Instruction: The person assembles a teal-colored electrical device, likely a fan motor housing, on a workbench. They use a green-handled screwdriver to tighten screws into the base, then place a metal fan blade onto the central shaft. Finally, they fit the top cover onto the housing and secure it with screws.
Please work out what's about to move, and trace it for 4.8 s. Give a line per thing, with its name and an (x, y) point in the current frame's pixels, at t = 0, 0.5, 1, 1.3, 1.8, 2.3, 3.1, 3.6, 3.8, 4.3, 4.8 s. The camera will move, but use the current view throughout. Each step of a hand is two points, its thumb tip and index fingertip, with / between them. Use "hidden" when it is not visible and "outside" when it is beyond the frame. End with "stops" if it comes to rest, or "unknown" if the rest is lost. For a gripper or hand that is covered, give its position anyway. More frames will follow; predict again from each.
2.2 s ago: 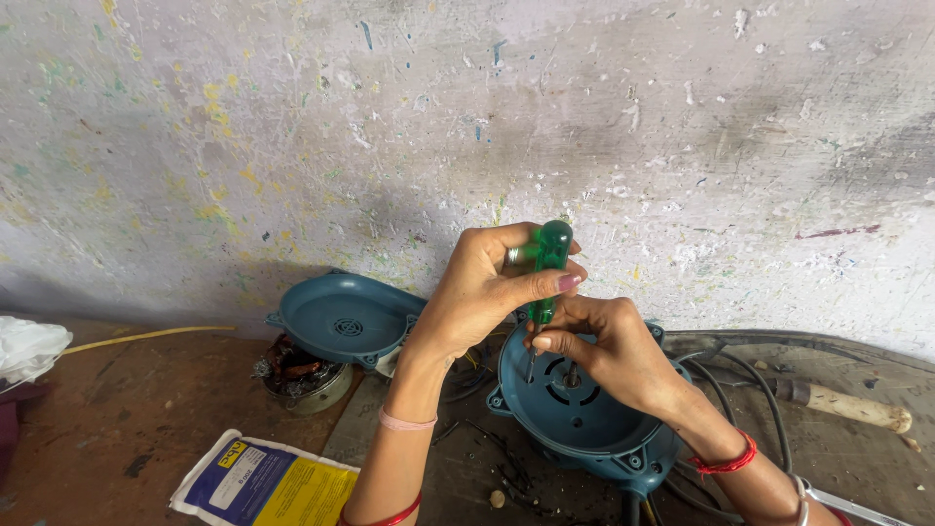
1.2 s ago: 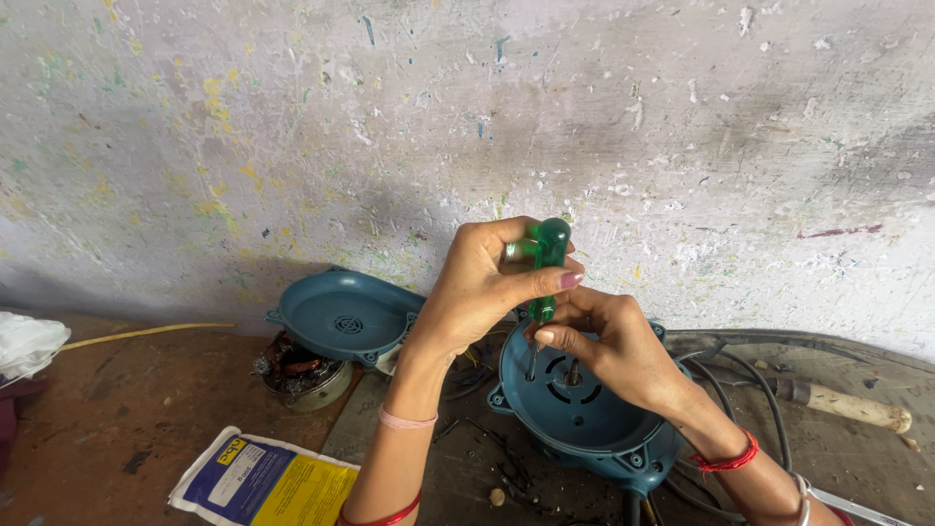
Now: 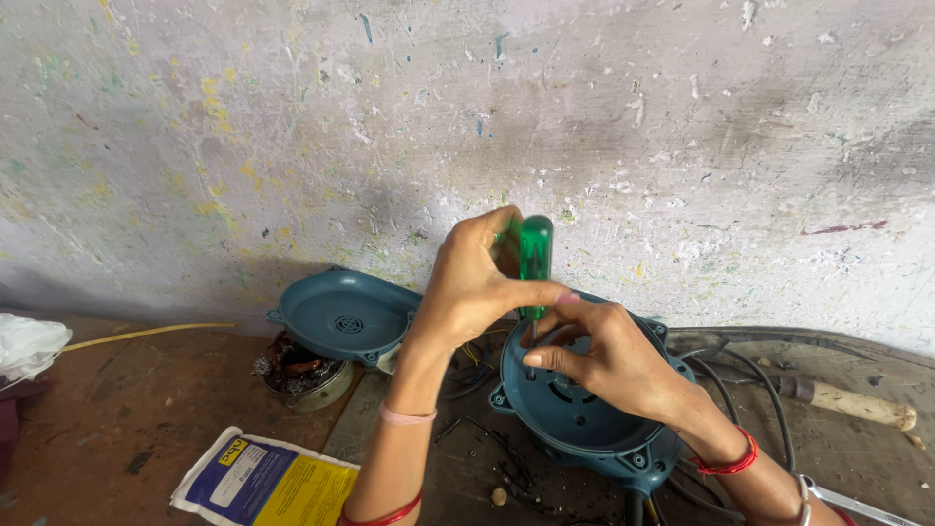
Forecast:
green-handled screwdriver: (533, 298) (559, 299) (554, 299) (556, 296) (563, 296) (555, 298) (608, 297) (606, 297) (607, 298) stops
left hand: (570, 296)/(535, 267) (567, 298)/(583, 245) (579, 304)/(572, 251) (566, 288)/(569, 230) (579, 297)/(583, 242) (572, 287)/(568, 232) (608, 272)/(610, 223) (612, 274)/(614, 222) (614, 277)/(616, 224) (625, 288)/(628, 233) (626, 292)/(634, 239)
right hand: (534, 358)/(532, 327) (539, 347)/(536, 321) (543, 345)/(537, 297) (542, 340)/(533, 301) (542, 340)/(539, 303) (544, 336)/(549, 311) (598, 349)/(606, 329) (594, 349)/(604, 326) (594, 351)/(605, 329) (596, 359)/(609, 335) (611, 341)/(602, 316)

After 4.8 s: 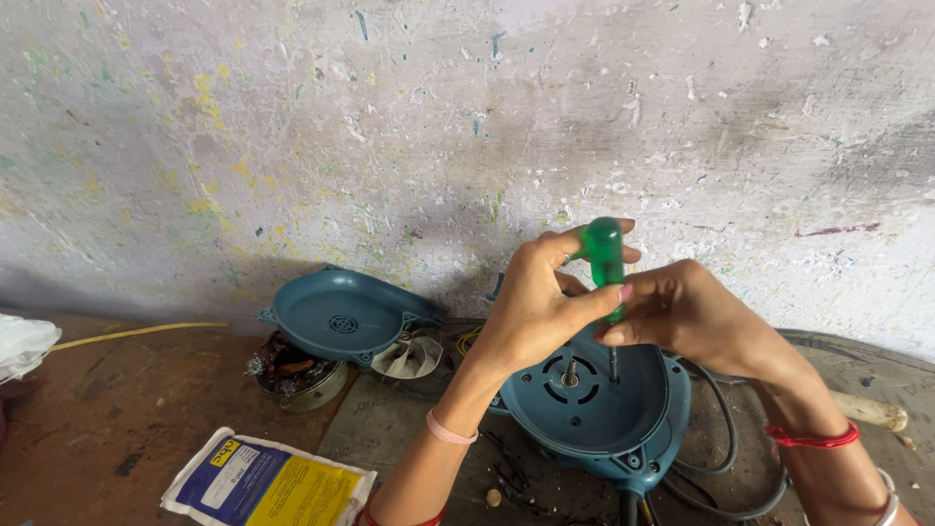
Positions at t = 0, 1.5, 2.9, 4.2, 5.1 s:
green-handled screwdriver: (611, 298) (615, 289) (639, 252) (719, 390) (719, 390)
left hand: (623, 292)/(630, 238) (656, 297)/(638, 258) (630, 278)/(627, 252) (534, 294)/(494, 272) (509, 308)/(513, 323)
right hand: (607, 340)/(598, 315) (597, 360)/(590, 335) (640, 291)/(640, 289) (655, 326)/(675, 359) (652, 382)/(629, 386)

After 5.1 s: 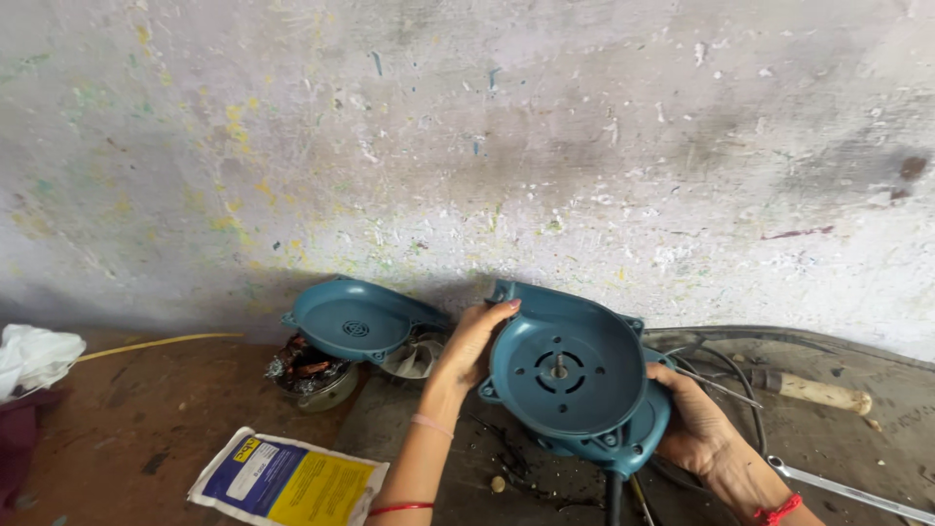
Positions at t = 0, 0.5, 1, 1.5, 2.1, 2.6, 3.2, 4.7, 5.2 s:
teal blower motor housing with handle and cord: (576, 381) (643, 382) (591, 382) (639, 359) (699, 360) (615, 377) (613, 380) (650, 353) (565, 388)
left hand: (516, 304)/(520, 318) (530, 301)/(549, 305) (503, 337)/(524, 328) (519, 316)/(550, 304) (593, 345)/(576, 328) (475, 305)/(551, 300) (468, 312)/(550, 299) (504, 291)/(555, 310) (480, 320)/(544, 322)
right hand: (642, 367)/(623, 373) (668, 366)/(670, 359) (624, 447)/(591, 398) (693, 388)/(694, 344) (780, 348)/(764, 336) (668, 429)/(661, 406) (667, 423)/(665, 380) (685, 388)/(699, 361) (606, 467)/(600, 429)

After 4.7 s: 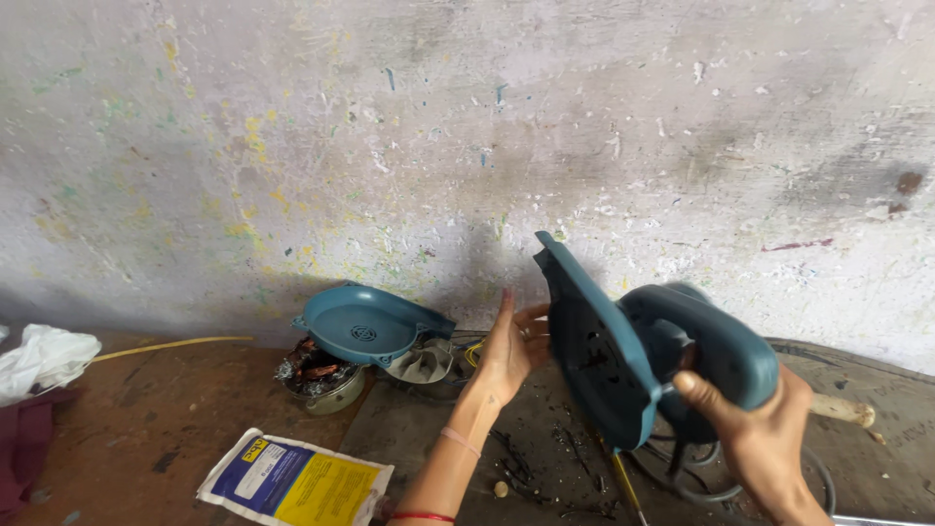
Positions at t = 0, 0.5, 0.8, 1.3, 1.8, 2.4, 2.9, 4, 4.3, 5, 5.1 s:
teal blower motor housing with handle and cord: (647, 355) (564, 387) (577, 391) (624, 363) (617, 365) (622, 371) (637, 364) (631, 358) (619, 367) (610, 369) (611, 369)
left hand: (506, 294)/(556, 314) (483, 322)/(544, 324) (502, 331)/(555, 333) (533, 317)/(586, 329) (559, 335)/(580, 336) (549, 322)/(592, 339) (536, 322)/(579, 334) (553, 338)/(564, 331) (539, 343)/(547, 340) (531, 321)/(539, 331) (531, 320)/(542, 331)
right hand: (680, 387)/(694, 363) (604, 461)/(598, 424) (612, 455)/(605, 411) (687, 404)/(689, 368) (680, 413)/(680, 365) (686, 409)/(687, 362) (700, 398)/(710, 358) (716, 344)/(689, 339) (752, 343)/(749, 316) (681, 383)/(683, 385) (688, 376)/(686, 377)

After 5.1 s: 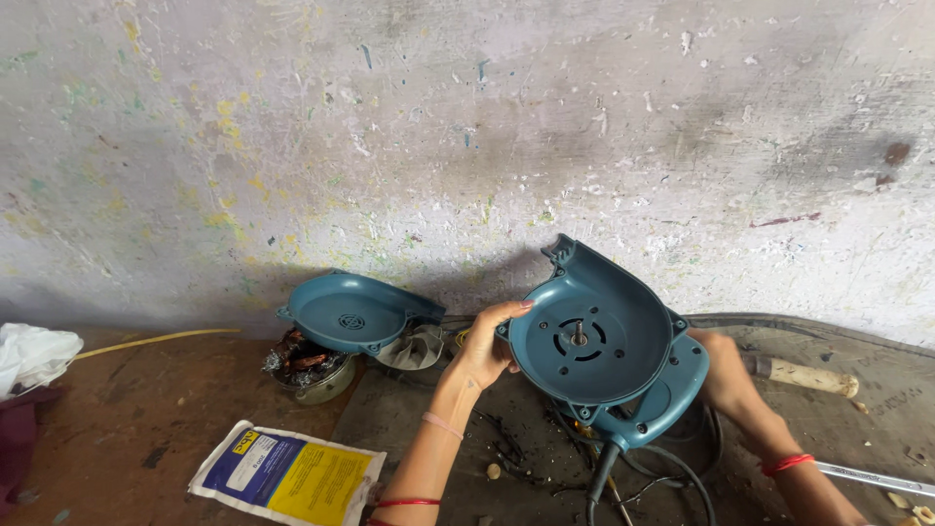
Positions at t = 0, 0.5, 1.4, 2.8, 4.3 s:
green-handled screwdriver: hidden (723, 223) (565, 245) (568, 248) (543, 247)
left hand: (520, 303)/(532, 314) (521, 299)/(536, 290) (522, 298)/(538, 290) (529, 293)/(531, 254) (557, 250)/(547, 220)
right hand: (679, 353)/(676, 354) (702, 255)/(702, 241) (557, 272)/(555, 265) (556, 279)/(554, 240) (553, 295)/(550, 282)

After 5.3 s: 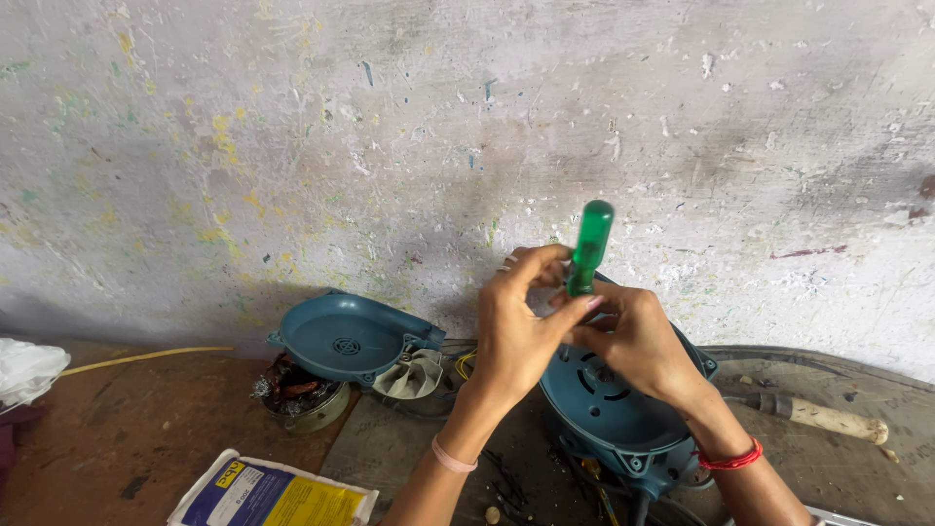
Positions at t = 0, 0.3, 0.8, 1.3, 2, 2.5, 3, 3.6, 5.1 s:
green-handled screwdriver: (580, 281) (586, 279) (620, 284) (626, 287) (684, 301) (642, 378) (700, 414) (637, 456) (639, 490)
teal blower motor housing with handle and cord: (619, 392) (619, 392) (619, 392) (626, 396) (563, 346) (546, 362) (556, 377) (547, 376) (555, 370)
left hand: (590, 297)/(573, 249) (590, 297)/(581, 251) (515, 389)/(505, 340) (605, 453)/(604, 374) (578, 415)/(548, 295) (521, 385)/(551, 325) (528, 385)/(575, 337) (522, 361)/(522, 299) (569, 375)/(514, 298)
right hand: (570, 337)/(565, 302) (571, 339)/(569, 311) (579, 330)/(582, 288) (588, 332)/(594, 302) (609, 324)/(624, 317) (604, 368)/(618, 365) (663, 400)/(662, 399) (653, 436)/(626, 421) (602, 403)/(598, 380)

